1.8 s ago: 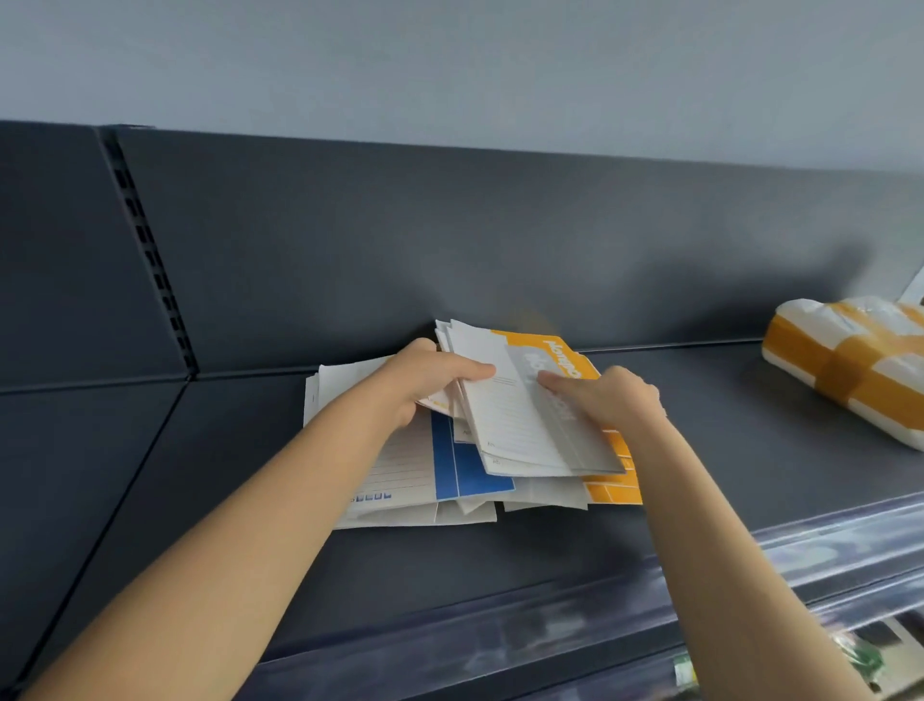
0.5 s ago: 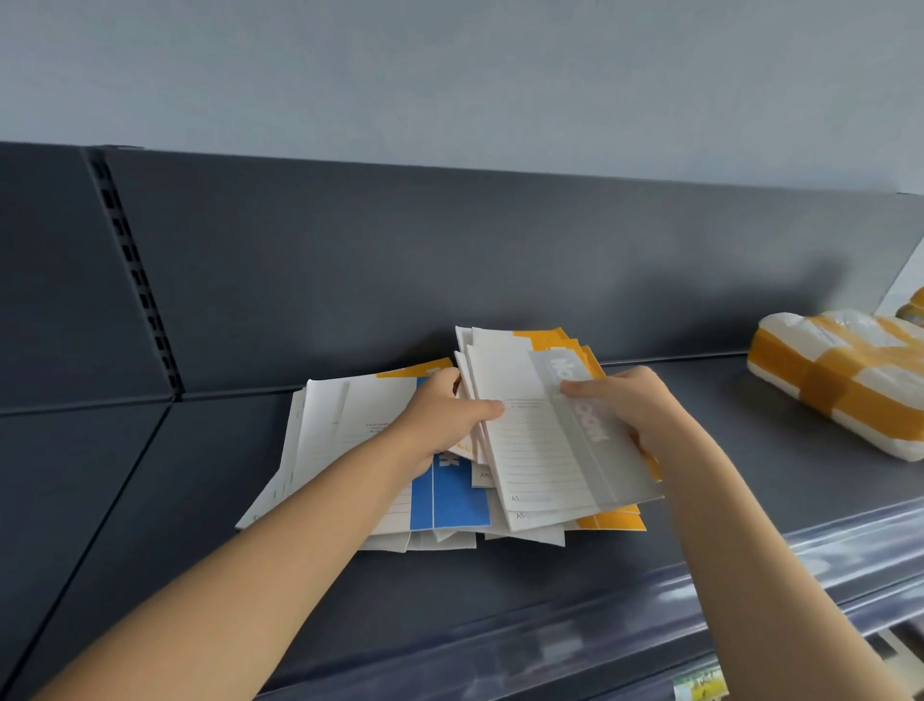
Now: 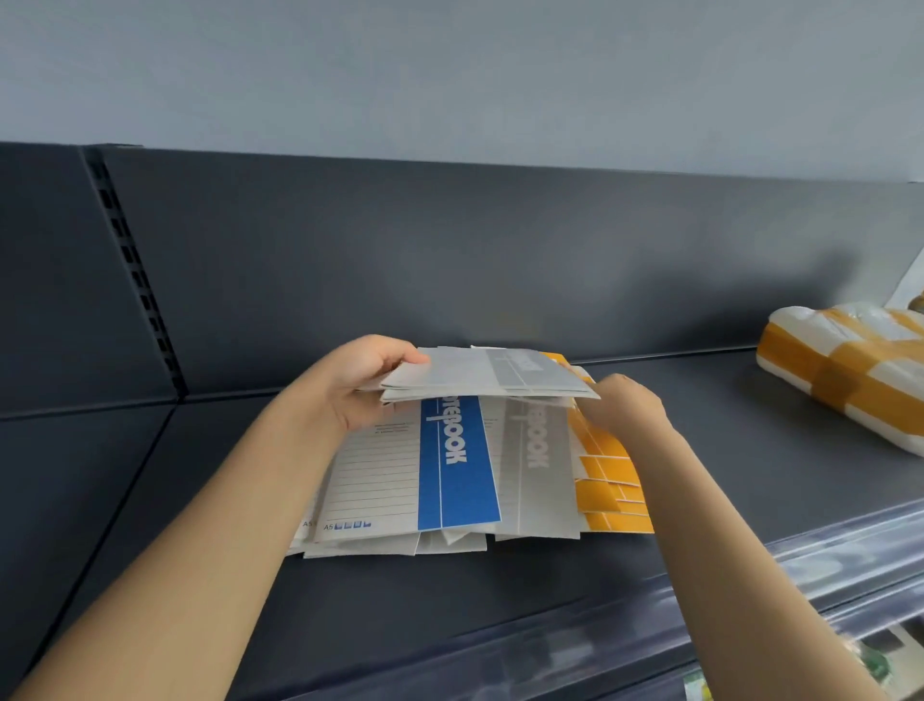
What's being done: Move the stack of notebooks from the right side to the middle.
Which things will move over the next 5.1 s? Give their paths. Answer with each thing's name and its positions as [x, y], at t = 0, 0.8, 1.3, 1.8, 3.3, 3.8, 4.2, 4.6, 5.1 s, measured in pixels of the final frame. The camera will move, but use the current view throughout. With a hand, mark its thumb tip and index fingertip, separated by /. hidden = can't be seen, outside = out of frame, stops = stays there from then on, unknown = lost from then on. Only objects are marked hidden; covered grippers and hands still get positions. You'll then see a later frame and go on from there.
grey-topped stack of grey and orange notebooks: [484, 376] [486, 413] [473, 417] [523, 384] [267, 460] outside outside hidden hidden
left hand: [420, 365]/[434, 376] [432, 388]/[440, 392] [422, 380]/[433, 392] [469, 357]/[482, 372] [267, 444]/[258, 364] outside outside unknown
right hand: [579, 375]/[596, 417] [541, 394]/[557, 399] [592, 386]/[595, 374] [642, 314]/[631, 333] [267, 407]/[329, 356] outside/[15, 313] outside outside outside

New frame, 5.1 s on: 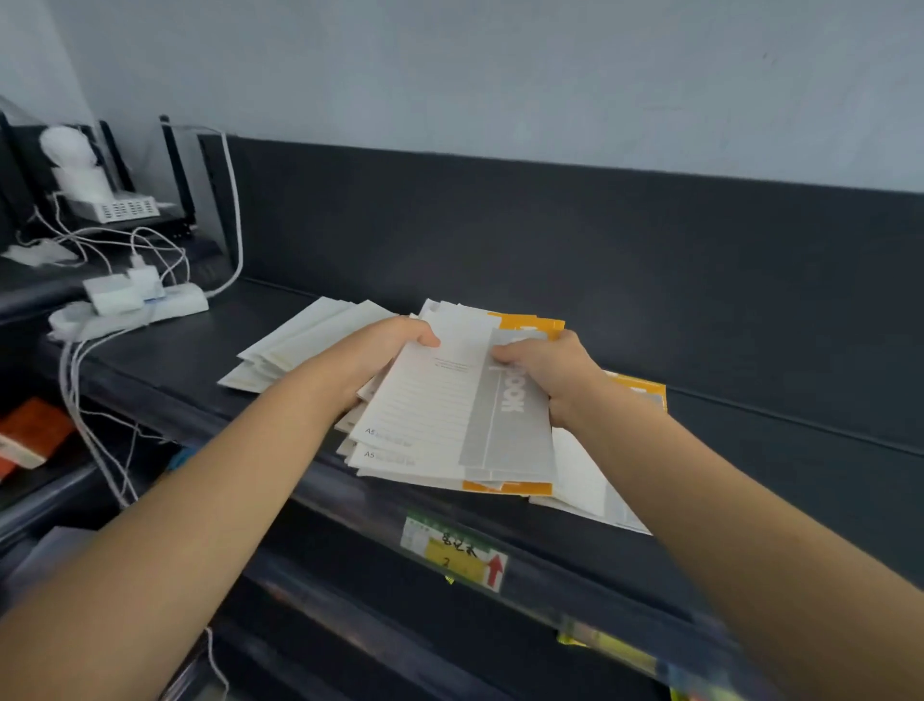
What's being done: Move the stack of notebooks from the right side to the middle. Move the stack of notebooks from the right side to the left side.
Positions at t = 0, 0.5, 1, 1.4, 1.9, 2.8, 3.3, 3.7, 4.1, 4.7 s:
grey-topped stack of grey and orange notebooks: [462, 400] [403, 363] [453, 378] [444, 394] [441, 382] stops
left hand: [435, 345]/[443, 356] [383, 319]/[380, 318] [412, 338]/[423, 337] [482, 336]/[483, 301] outside/[876, 447] outside outside outside outside outside
right hand: [480, 356]/[510, 340] [423, 321]/[439, 325] [466, 331]/[496, 336] [516, 348]/[541, 346] outside outside outside outside outside outside

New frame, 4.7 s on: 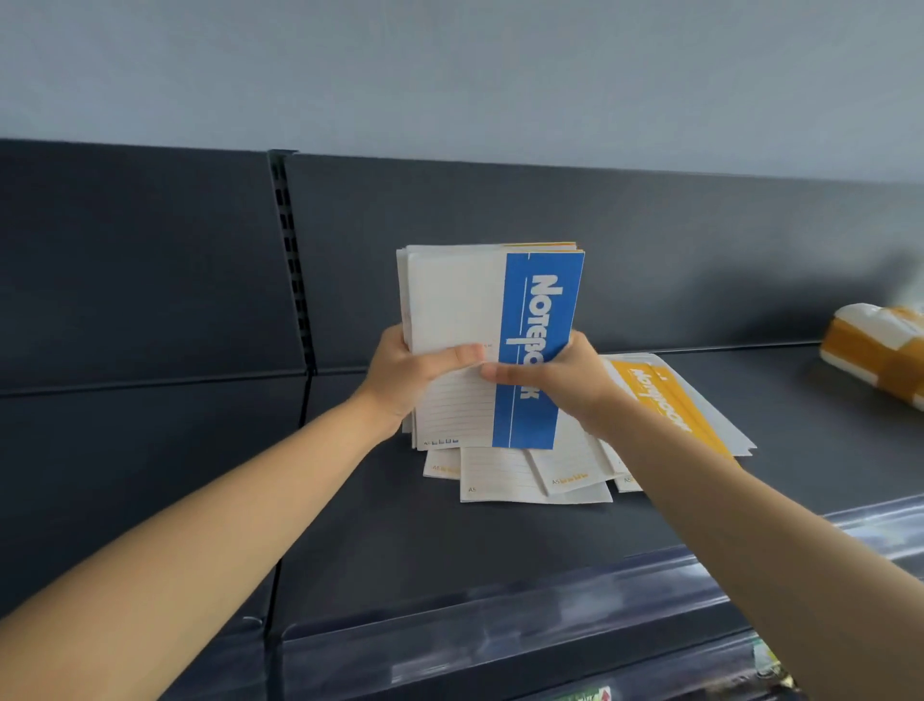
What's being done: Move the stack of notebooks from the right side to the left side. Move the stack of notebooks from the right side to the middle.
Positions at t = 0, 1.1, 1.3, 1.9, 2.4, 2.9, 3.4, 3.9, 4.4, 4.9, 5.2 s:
blue-topped stack of notebooks: [488, 347] [610, 425] [608, 428] [631, 426] [514, 405] [128, 491] outside outside outside outside outside
left hand: [488, 352]/[479, 325] [585, 367]/[530, 363] [566, 383]/[542, 375] [585, 381]/[581, 372] [486, 348]/[487, 347] [46, 457]/[74, 448] outside outside outside outside/[6, 433] [309, 504]/[283, 446]
right hand: [482, 372]/[496, 340] [611, 410]/[640, 397] [582, 406]/[614, 403] [606, 373]/[646, 377] [504, 359]/[529, 369] [62, 446]/[151, 435] outside outside outside [81, 474]/[181, 421] [340, 499]/[417, 444]

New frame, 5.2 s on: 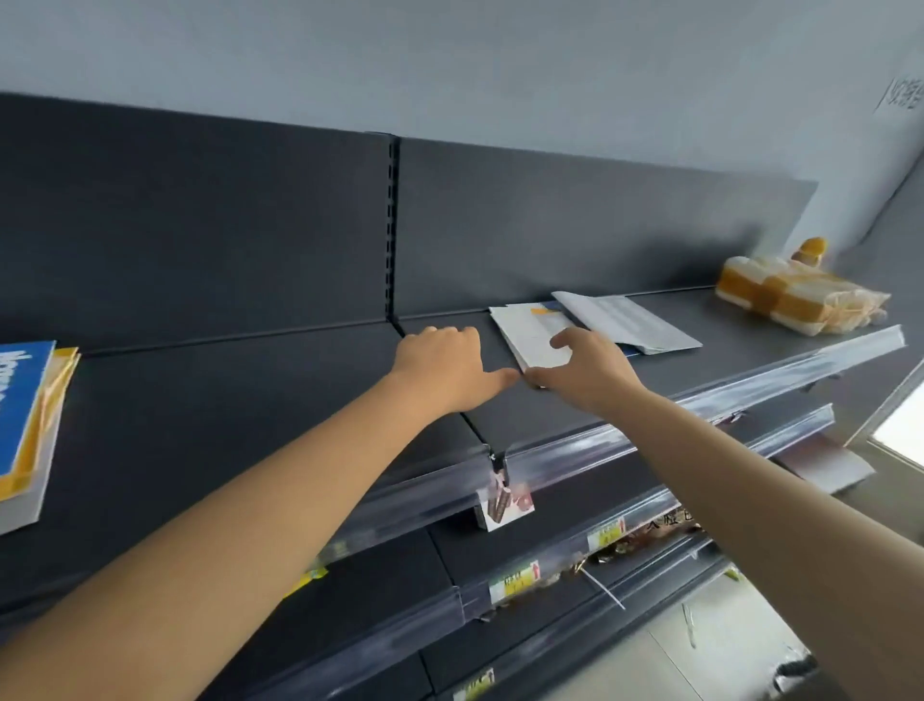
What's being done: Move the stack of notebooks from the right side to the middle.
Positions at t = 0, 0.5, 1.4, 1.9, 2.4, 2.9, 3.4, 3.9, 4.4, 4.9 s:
thin grey-topped stack of notebooks: [556, 332] [556, 332] [565, 362] [542, 305] [606, 338] [594, 337] [486, 312] [294, 391] outside outside
left hand: [517, 368]/[461, 348] [566, 333]/[526, 318] [566, 337]/[542, 321] [560, 249]/[557, 258] [583, 313]/[555, 313] [575, 308]/[574, 306] [475, 270]/[470, 278] [267, 321]/[260, 341] outside outside
right hand: [525, 368]/[552, 337] [603, 344]/[625, 346] [629, 319]/[644, 314] [642, 330]/[653, 329] [624, 296]/[635, 327] [588, 308]/[602, 321] [490, 279]/[501, 291] [319, 332]/[321, 333] outside/[38, 298] outside

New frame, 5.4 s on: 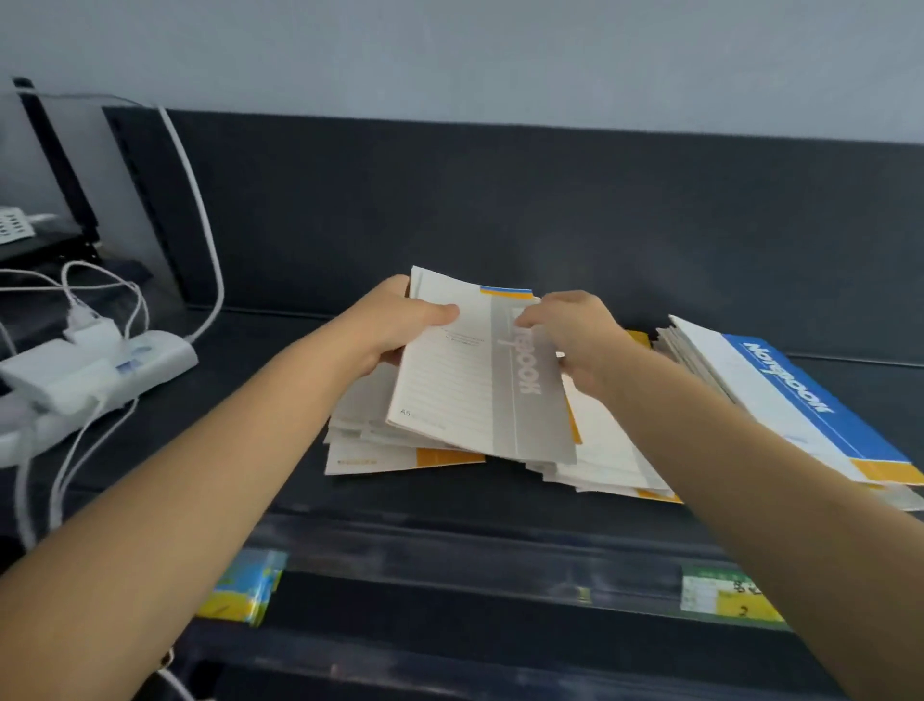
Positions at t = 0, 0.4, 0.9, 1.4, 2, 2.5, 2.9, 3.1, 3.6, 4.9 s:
thin grey-topped stack of notebooks: [484, 373] [457, 382] [458, 389] [454, 390] [453, 389] [431, 370] [413, 320] [423, 288] [426, 310] [435, 319]
white and orange stack of notebooks: [383, 431] [383, 431] [383, 431] [383, 431] [389, 417] [397, 398] [390, 301] [394, 251] [403, 261] [426, 281]
left hand: [456, 310]/[458, 306] [431, 328]/[422, 323] [455, 340]/[418, 300] [429, 319]/[410, 349] [438, 309]/[415, 337] [423, 332]/[424, 330] [382, 300]/[383, 251] [383, 292]/[391, 237] [403, 295]/[422, 235] [423, 312]/[416, 247]
right hand: [520, 326]/[530, 319] [480, 294]/[480, 288] [488, 343]/[501, 324] [487, 343]/[500, 322] [487, 345]/[499, 322] [478, 330]/[515, 305] [442, 292]/[484, 271] [435, 281]/[499, 224] [437, 295]/[502, 231] [442, 285]/[487, 217]

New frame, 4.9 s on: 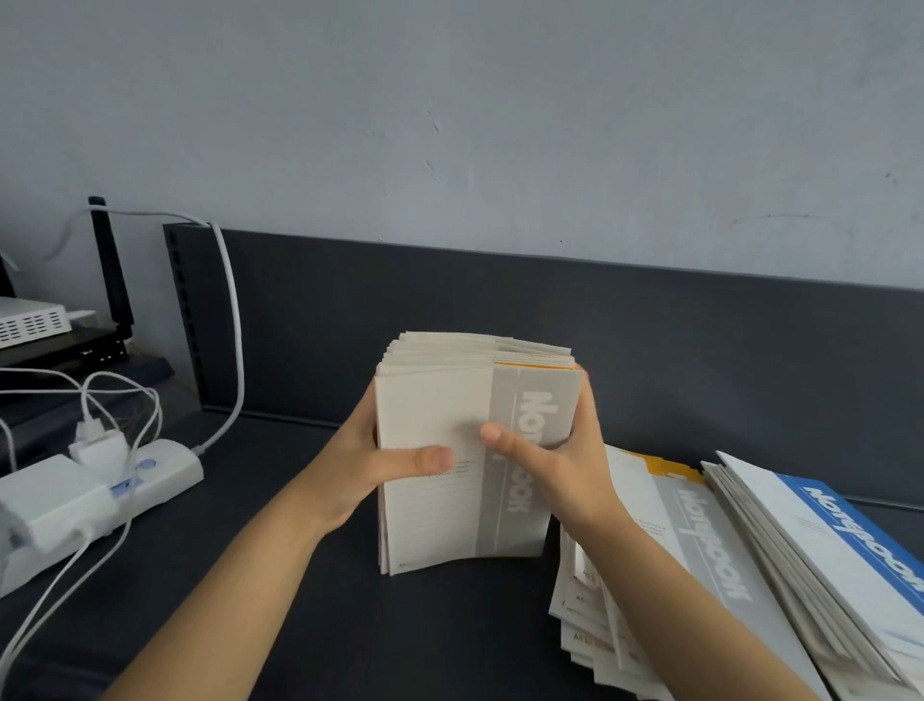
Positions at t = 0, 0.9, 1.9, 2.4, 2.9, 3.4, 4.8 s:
thin grey-topped stack of notebooks: [469, 463] [482, 465] [472, 486] [477, 498] [473, 491] [478, 491] [578, 502]
white and orange stack of notebooks: [472, 445] [482, 447] [463, 523] [457, 538] [455, 534] [455, 539] [556, 548]
left hand: [458, 459]/[450, 378] [463, 427]/[456, 392] [464, 438]/[461, 472] [471, 447]/[448, 434] [458, 456]/[462, 431] [457, 468]/[435, 462] [544, 470]/[553, 481]
right hand: [482, 432]/[528, 353] [499, 464]/[507, 398] [485, 443]/[533, 423] [479, 460]/[531, 413] [480, 450]/[510, 422] [524, 492]/[547, 468] [629, 511]/[633, 492]

